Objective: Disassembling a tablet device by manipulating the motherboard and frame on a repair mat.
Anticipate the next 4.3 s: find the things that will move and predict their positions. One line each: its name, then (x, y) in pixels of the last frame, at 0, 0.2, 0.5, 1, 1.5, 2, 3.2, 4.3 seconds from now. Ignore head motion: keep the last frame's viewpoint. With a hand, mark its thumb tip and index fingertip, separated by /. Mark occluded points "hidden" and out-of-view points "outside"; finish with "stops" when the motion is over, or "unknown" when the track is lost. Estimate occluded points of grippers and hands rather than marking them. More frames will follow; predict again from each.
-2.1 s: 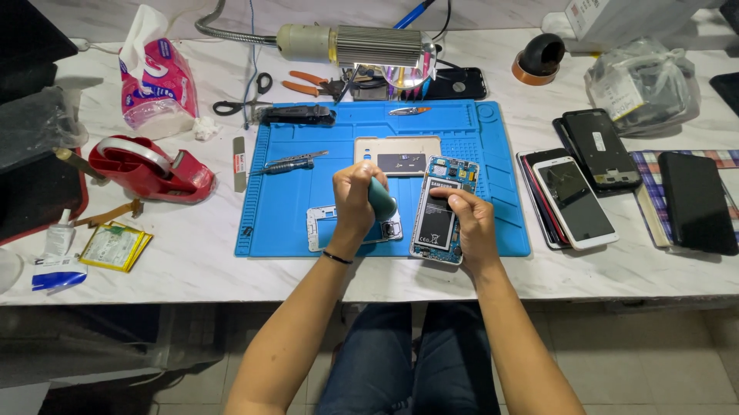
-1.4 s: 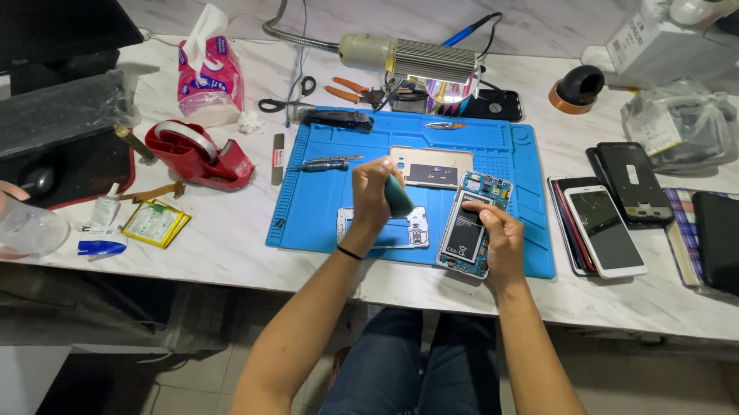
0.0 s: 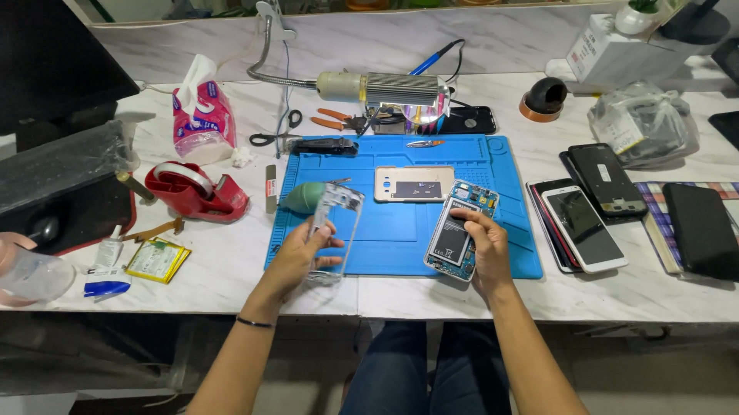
white phone midframe: (335, 233) (316, 244) (320, 251) (356, 212) (444, 216) (450, 212) (446, 219) (430, 249)
opened phone body with motherboard and battery: (461, 231) (460, 229) (442, 234) (439, 222) (444, 220) (448, 216) (444, 221) (428, 250)
left hand: (326, 227)/(333, 231) (309, 240)/(310, 252) (311, 243)/(317, 243) (365, 244)/(346, 201) (439, 251)/(425, 198) (452, 246)/(437, 189) (451, 253)/(438, 189) (423, 207)/(421, 199)
right hand: (464, 224)/(449, 212) (466, 226)/(455, 206) (439, 229)/(483, 184) (447, 222)/(460, 197) (477, 215)/(454, 198) (496, 215)/(459, 193) (468, 217)/(448, 199) (452, 223)/(440, 206)

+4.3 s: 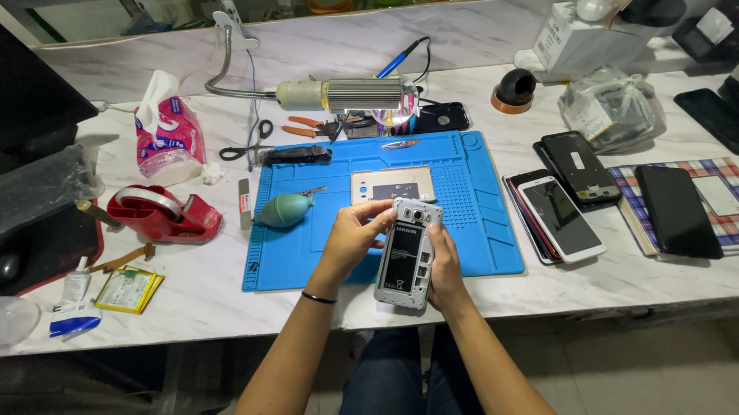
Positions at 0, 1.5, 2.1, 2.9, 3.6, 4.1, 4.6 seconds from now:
white phone midframe: (409, 254) (424, 237) (427, 232) (420, 233) (418, 234) (428, 233) (432, 234)
opened phone body with motherboard and battery: (408, 255) (423, 238) (426, 233) (419, 233) (417, 234) (427, 233) (431, 234)
left hand: (398, 211)/(397, 202) (404, 277)/(385, 242) (424, 273)/(380, 229) (387, 254)/(395, 254) (383, 252)/(385, 243) (389, 248)/(391, 235) (385, 246)/(380, 238)
right hand: (429, 225)/(417, 208) (454, 219)/(433, 208) (460, 220)/(452, 204) (454, 224)/(443, 210) (449, 223)/(440, 206) (430, 225)/(433, 205) (425, 226)/(432, 210)

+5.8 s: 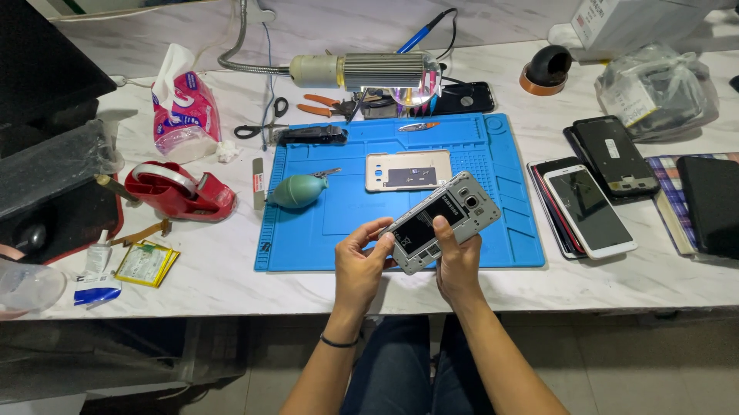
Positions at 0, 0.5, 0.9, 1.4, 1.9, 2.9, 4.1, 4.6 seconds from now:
white phone midframe: (441, 221) (430, 233) (412, 241) (415, 244) (408, 254) (407, 263) stops
opened phone body with motherboard and battery: (440, 221) (428, 233) (411, 241) (413, 245) (406, 255) (406, 264) stops
left hand: (393, 234)/(391, 220) (399, 231)/(398, 222) (406, 217)/(406, 210) (406, 217)/(406, 213) (404, 198)/(407, 193) (418, 206)/(417, 206) (414, 215)/(415, 214) (415, 212)/(419, 212)
right hand: (434, 215)/(441, 198) (427, 217)/(424, 204) (409, 225)/(406, 212) (434, 213)/(411, 201) (418, 231)/(398, 215) (430, 221)/(401, 216) (421, 225)/(394, 226) (425, 218)/(395, 223)

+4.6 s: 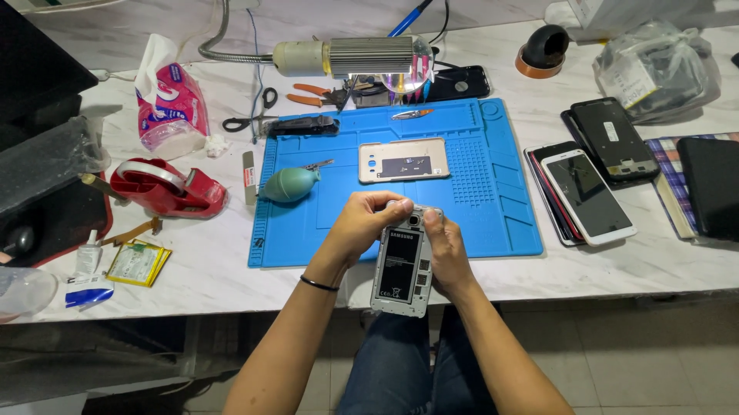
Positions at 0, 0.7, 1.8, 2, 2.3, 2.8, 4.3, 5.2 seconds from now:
white phone midframe: (405, 261) (405, 268) (407, 278) (407, 279) (408, 283) (412, 293) (426, 282) (463, 254)
opened phone body with motherboard and battery: (404, 262) (404, 269) (406, 281) (406, 281) (407, 284) (411, 294) (424, 284) (463, 257)
left hand: (413, 205)/(417, 204) (408, 217)/(414, 214) (420, 256)/(417, 250) (421, 257)/(416, 250) (422, 250)/(421, 240) (408, 246)/(420, 242) (369, 236)/(375, 238) (390, 265)/(402, 244)
right hand: (424, 211)/(393, 217) (429, 220)/(417, 255) (426, 261)/(411, 266) (425, 259)/(409, 266) (430, 253)/(417, 267) (438, 254)/(422, 276) (483, 209)/(415, 237) (460, 255)/(468, 211)

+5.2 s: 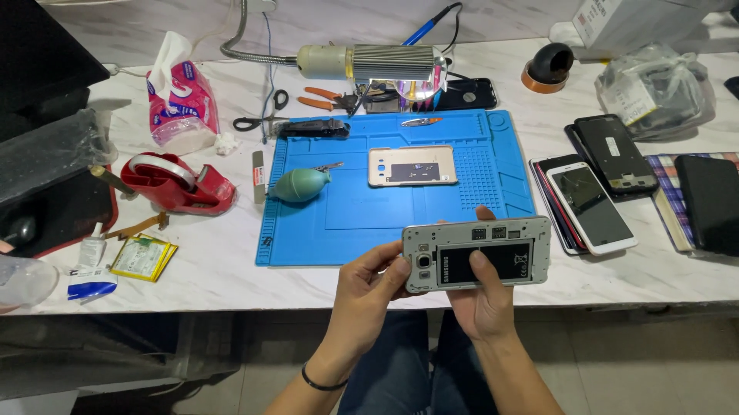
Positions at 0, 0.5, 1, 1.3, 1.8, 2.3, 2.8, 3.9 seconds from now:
white phone midframe: (476, 254) (480, 263) (473, 261) (462, 260) (462, 249) (403, 228) (411, 246) (430, 235)
opened phone body with motherboard and battery: (476, 256) (480, 265) (473, 263) (462, 262) (462, 251) (401, 231) (409, 247) (428, 235)
left hand: (406, 262)/(415, 243) (409, 266)/(418, 254) (432, 278)/(437, 252) (435, 286)/(436, 251) (404, 242)/(410, 220) (360, 181)/(378, 175) (381, 187)/(399, 182) (426, 285)/(431, 269)
right hand: (473, 254)/(481, 213) (477, 262)/(478, 226) (483, 251)/(476, 219) (472, 252)/(463, 218) (469, 247)/(467, 215) (492, 253)/(407, 234) (481, 240)/(399, 235) (467, 217)/(413, 212)

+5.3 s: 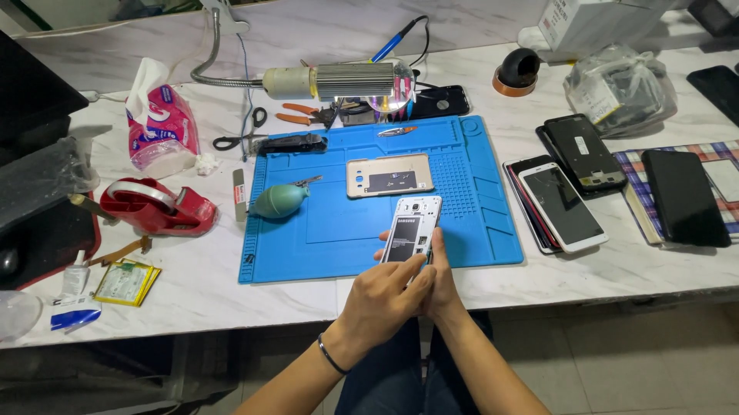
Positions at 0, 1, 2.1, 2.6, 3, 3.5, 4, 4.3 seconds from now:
left hand: (420, 269)/(428, 270) (395, 235)/(389, 236) (396, 212)/(392, 198) (428, 222)/(422, 182) (431, 216)/(427, 188) (423, 211)/(427, 189) (415, 204)/(432, 195) (408, 201)/(427, 188)
right hand: (439, 227)/(384, 235) (443, 222)/(390, 225) (440, 224)/(385, 233) (435, 225)/(386, 236) (421, 229)/(383, 234) (424, 230)/(386, 231) (429, 228)/(384, 231) (436, 230)/(383, 234)

